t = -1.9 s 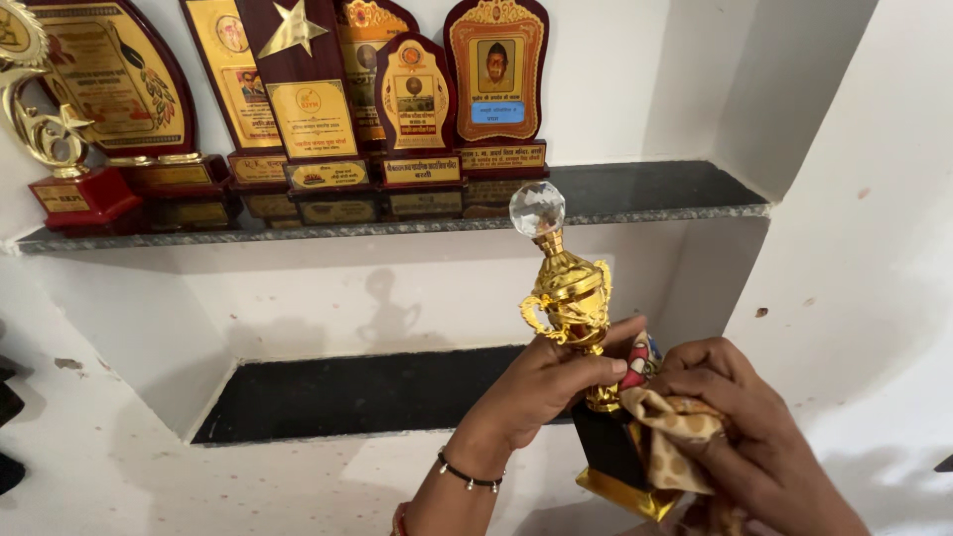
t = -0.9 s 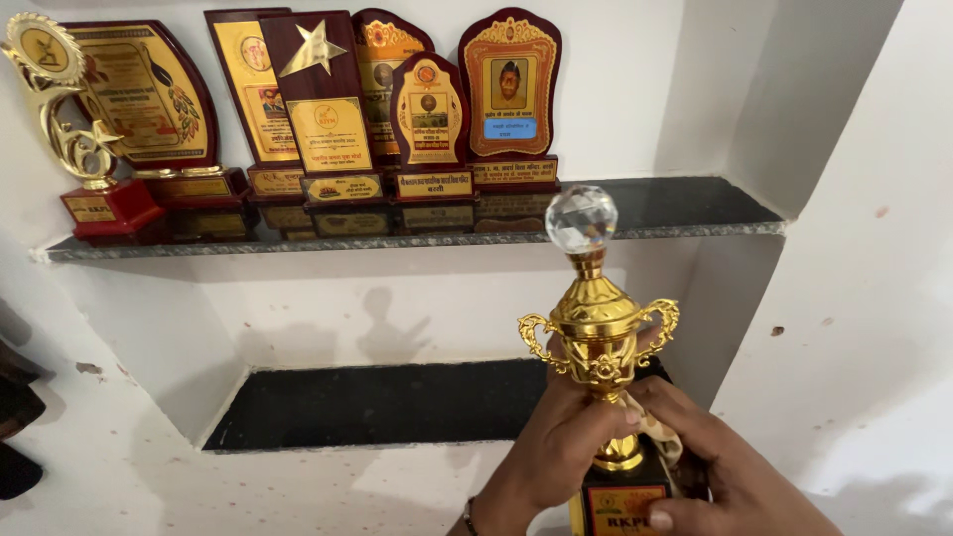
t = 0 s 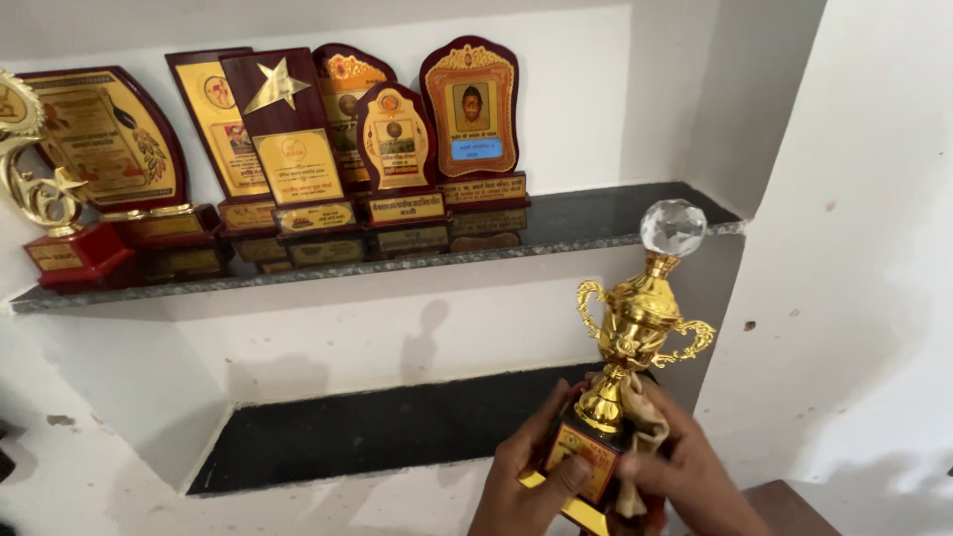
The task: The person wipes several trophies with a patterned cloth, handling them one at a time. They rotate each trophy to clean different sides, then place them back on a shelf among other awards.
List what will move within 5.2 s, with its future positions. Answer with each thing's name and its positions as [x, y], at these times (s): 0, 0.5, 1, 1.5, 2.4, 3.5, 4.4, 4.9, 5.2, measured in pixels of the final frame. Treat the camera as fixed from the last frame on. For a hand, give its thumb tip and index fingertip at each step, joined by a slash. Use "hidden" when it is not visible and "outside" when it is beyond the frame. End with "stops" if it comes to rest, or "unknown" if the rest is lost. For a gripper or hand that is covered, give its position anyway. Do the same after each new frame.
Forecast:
gold cup trophy with crystal ball top: [625, 357] [613, 391] [502, 370] [445, 342] [367, 355] [336, 373] [295, 396] [83, 169] [92, 164]
patterned cloth: [643, 432] [569, 408] [561, 453] [451, 381] [424, 331] [472, 380] [567, 304] [466, 149] [398, 226]
left hand: [582, 455]/[560, 388] [534, 454]/[530, 395] [479, 448]/[426, 398] [423, 451]/[384, 392] [344, 441]/[308, 395] [282, 415]/[280, 409] [234, 444]/[216, 420] [128, 262]/[62, 232] [121, 245]/[88, 225]
right hand: [613, 451]/[612, 386] [617, 451]/[613, 440] [561, 457]/[542, 415] [424, 414]/[417, 372] [376, 370]/[364, 330] [429, 385]/[440, 363] [511, 284]/[488, 246] [445, 199]/[428, 172] [357, 231]/[367, 192]

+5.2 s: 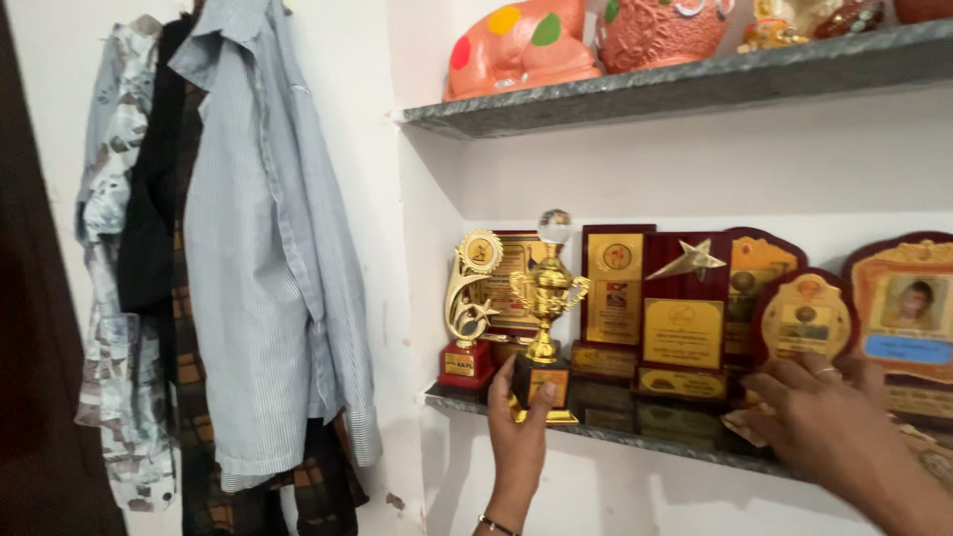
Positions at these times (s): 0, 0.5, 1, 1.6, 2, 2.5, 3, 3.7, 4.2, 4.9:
gold cup trophy with crystal ball top: [545, 316] [550, 310] [550, 317] [528, 315] [526, 314] [531, 312] [529, 310] [517, 310] [520, 312] [572, 314]
patterned cloth: [759, 424] [788, 419] stops
left hand: [550, 381]/[518, 356] [537, 373]/[525, 353] [500, 372]/[482, 352] [475, 368]/[461, 342] [481, 369]/[463, 342] [476, 371]/[451, 345] stops
right hand: [745, 425]/[757, 386] [548, 387]/[555, 349] [542, 380]/[557, 345] [522, 381]/[548, 352] [521, 380]/[546, 353] [525, 377]/[553, 351] [524, 376]/[550, 351] [511, 379]/[543, 350] [513, 378]/[543, 350] [565, 385]/[596, 359]

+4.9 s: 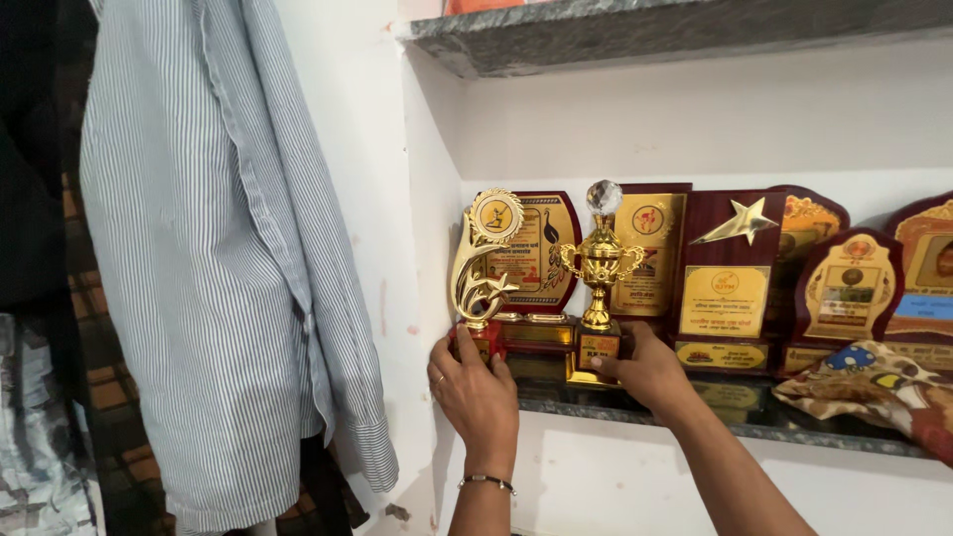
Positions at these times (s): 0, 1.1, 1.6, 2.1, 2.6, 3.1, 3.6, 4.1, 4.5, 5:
gold cup trophy with crystal ball top: [600, 283] [621, 288] stops
patterned cloth: [871, 387] [871, 387] [871, 387] [871, 387] [871, 387] [871, 387] [871, 387] [871, 387] [871, 387] [835, 404]
right hand: [593, 361]/[619, 330] [610, 366]/[639, 331] [643, 399]/[668, 351] outside outside outside outside outside outside [821, 419]/[831, 392]

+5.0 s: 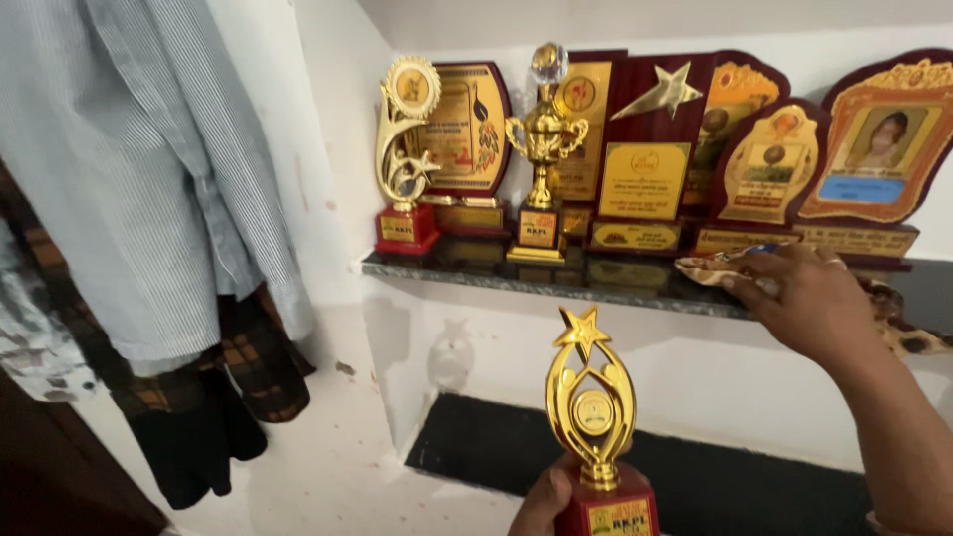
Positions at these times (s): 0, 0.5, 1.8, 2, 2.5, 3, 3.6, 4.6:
patterned cloth: [752, 271] [921, 447] outside outside outside outside outside outside
gold star-topped trophy with red base: [593, 424] [758, 494] outside outside outside outside outside outside
left hand: [554, 465]/[618, 446] [711, 516]/[753, 504] outside outside outside outside outside outside
right hand: [737, 285]/[755, 261] [939, 502]/outside outside outside outside outside outside outside

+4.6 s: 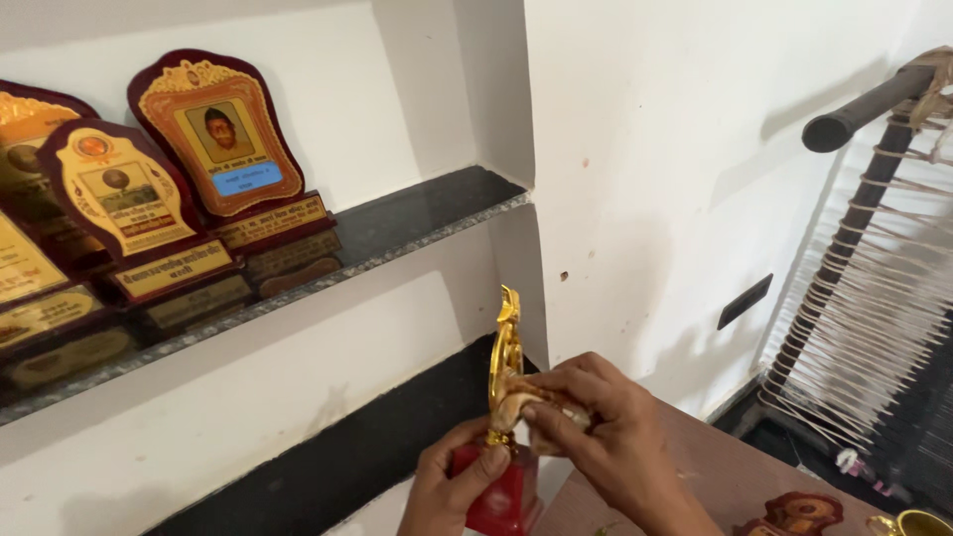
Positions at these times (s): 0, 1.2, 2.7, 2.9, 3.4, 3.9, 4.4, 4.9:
patterned cloth: [529, 408] [608, 369] [532, 477] [520, 460] [439, 506] outside outside outside
gold star-topped trophy with red base: [505, 402] [514, 399] [529, 437] [521, 434] [466, 459] [402, 456] outside outside
left hand: [504, 447]/[509, 423] [531, 467]/[485, 394] [517, 508]/[473, 415] [506, 514]/[454, 413] [448, 529]/[375, 448] outside/[301, 467] outside/[173, 497] outside
right hand: [539, 400]/[530, 377] [600, 366]/[615, 346] [562, 478]/[543, 459] [538, 483]/[534, 448] [461, 534]/[446, 486] [389, 508]/[350, 504] [312, 524]/[295, 502] outside/[213, 535]

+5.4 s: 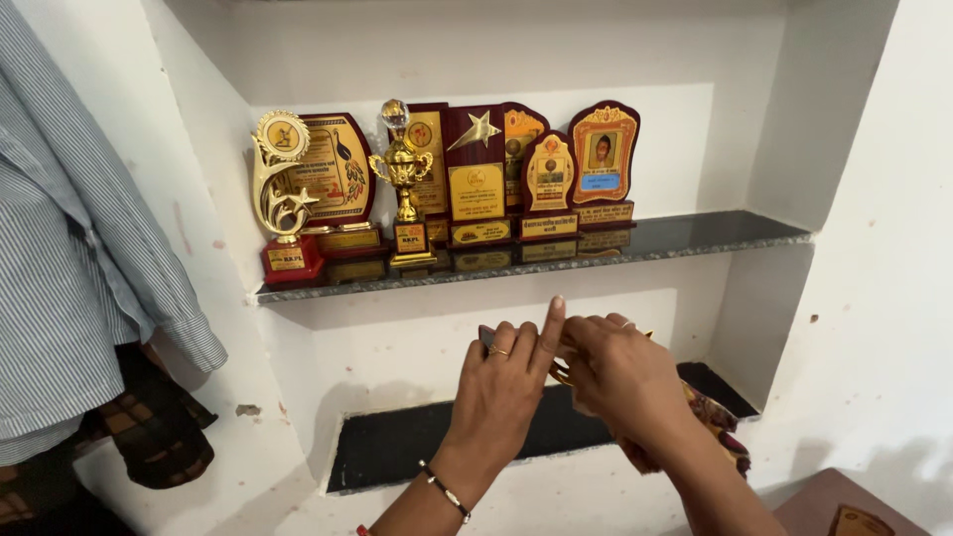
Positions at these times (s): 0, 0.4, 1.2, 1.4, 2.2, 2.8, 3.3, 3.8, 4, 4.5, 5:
patterned cloth: [703, 424] [702, 441] [684, 490] [703, 495] [673, 474] [732, 517] outside [597, 478] [591, 473] [588, 429] [565, 409]
gold star-topped trophy with red base: [563, 362] [560, 363] [575, 364] [570, 367] [579, 388] [577, 387] [584, 395] [587, 394] [584, 393] [568, 396] [582, 387]
left hand: [526, 381]/[553, 300] [538, 395]/[544, 310] [545, 413]/[532, 322] [541, 419]/[519, 326] [548, 434]/[534, 359] [548, 433]/[535, 360] [551, 436]/[547, 371] [551, 428]/[550, 373] [552, 435]/[545, 374] [558, 451]/[510, 376] [563, 455]/[516, 380]
right hand: [575, 350]/[574, 334] [583, 353]/[576, 333] [595, 403]/[583, 383] [605, 411]/[591, 392] [640, 381]/[639, 373] [621, 422]/[607, 403] [620, 434]/[611, 418] [581, 424]/[594, 421] [575, 420]/[590, 423] [583, 394]/[591, 387] [581, 404]/[580, 389]

